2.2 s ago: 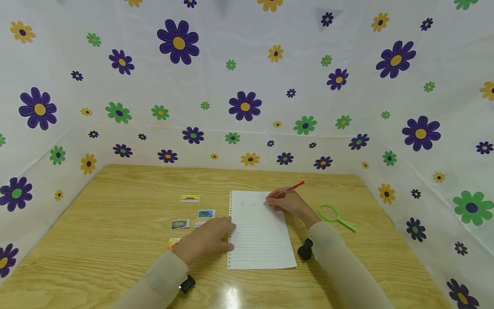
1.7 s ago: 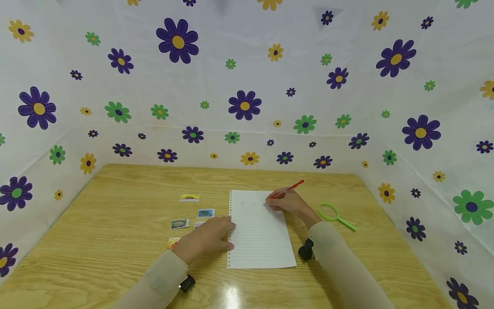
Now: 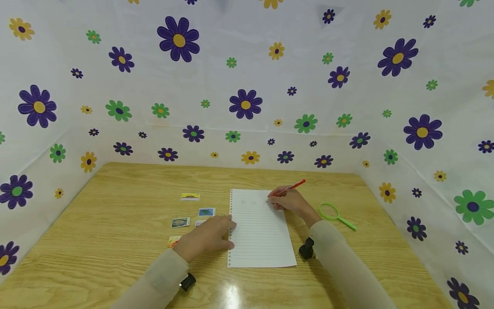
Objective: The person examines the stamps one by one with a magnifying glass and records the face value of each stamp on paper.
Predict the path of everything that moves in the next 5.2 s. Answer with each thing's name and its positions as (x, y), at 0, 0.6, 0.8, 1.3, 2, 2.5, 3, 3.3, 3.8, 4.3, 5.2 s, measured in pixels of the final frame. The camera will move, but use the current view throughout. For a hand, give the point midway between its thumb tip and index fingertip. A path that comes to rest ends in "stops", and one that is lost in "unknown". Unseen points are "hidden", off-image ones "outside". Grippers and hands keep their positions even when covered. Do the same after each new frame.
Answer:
red pen: (287, 190) (287, 190) (289, 190) (292, 189) (302, 211) (304, 225) (304, 228) stops
left hand: (236, 236) (237, 236) (237, 235) (237, 237) (237, 237) (236, 237) (236, 237) (237, 237) (237, 236) (237, 237) (218, 213)
right hand: (270, 197) (270, 197) (271, 196) (277, 195) (294, 200) (300, 205) (301, 210) (301, 213) (301, 215) (301, 215) (309, 208)

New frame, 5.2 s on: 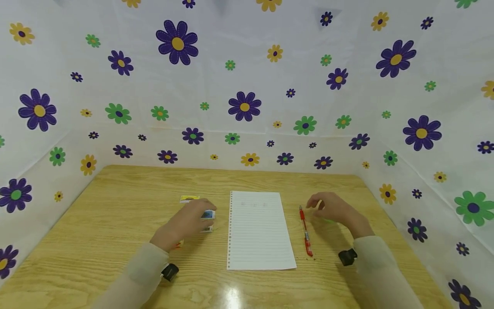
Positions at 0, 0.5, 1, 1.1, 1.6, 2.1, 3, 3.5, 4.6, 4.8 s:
green magnifying glass: (330, 221) (330, 221) (330, 221) (330, 221) (337, 219) (336, 218) (318, 209) (283, 203) (255, 202) (249, 203)
left hand: (218, 215) (208, 210) (206, 212) stops
right hand: (309, 210) (315, 211) (320, 211) (322, 211) (329, 212) (337, 216) (319, 209) (289, 201) (263, 202) (256, 203)

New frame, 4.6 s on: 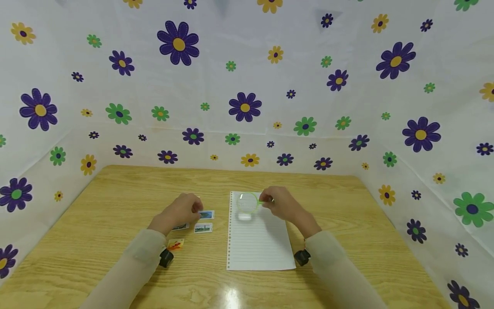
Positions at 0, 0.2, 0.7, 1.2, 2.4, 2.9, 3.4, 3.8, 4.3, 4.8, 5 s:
green magnifying glass: (255, 203) (249, 203) (234, 208) (226, 211) (222, 213) stops
right hand: (263, 202) (256, 203) (243, 208) (234, 211) stops

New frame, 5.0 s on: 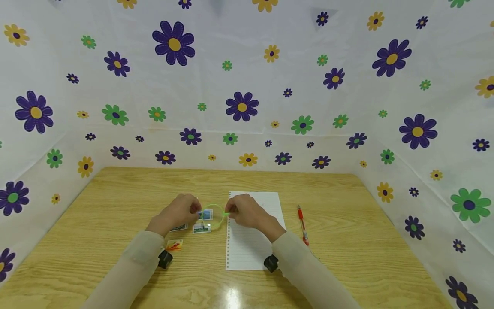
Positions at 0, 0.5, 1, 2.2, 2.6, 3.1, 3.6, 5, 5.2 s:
green magnifying glass: (221, 215) (223, 215) (224, 216) (240, 207) (283, 202) (306, 202) (322, 209) (328, 216) (328, 216)
left hand: (203, 213) (203, 213) (203, 213) (203, 213) (205, 211) (218, 214) (233, 228) (233, 238) (233, 238)
right hand: (230, 213) (230, 214) (230, 215) (247, 207) (286, 201) (310, 205) (326, 210) (337, 215) (337, 215)

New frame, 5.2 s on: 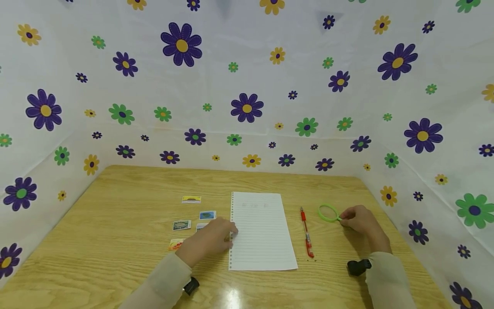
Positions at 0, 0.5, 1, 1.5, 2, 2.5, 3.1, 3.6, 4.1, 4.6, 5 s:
red pen: (307, 233) (307, 233) (307, 233) (309, 237) (299, 227) (298, 222) (294, 195) (273, 189) (270, 192) (266, 196) (265, 196)
right hand: (340, 218) (315, 210) (300, 216) (302, 219) (297, 208) (292, 206) (279, 202) (268, 202) (257, 204) (250, 206) (250, 208)

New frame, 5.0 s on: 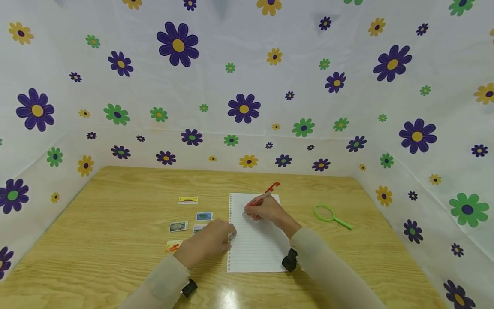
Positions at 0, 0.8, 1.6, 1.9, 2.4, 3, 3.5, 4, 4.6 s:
red pen: (262, 197) (261, 197) (262, 197) (263, 198) (263, 197) (263, 197) (266, 195) (283, 205) (300, 221)
right hand: (247, 208) (247, 207) (248, 207) (248, 207) (249, 208) (248, 207) (250, 204) (270, 203) (296, 206)

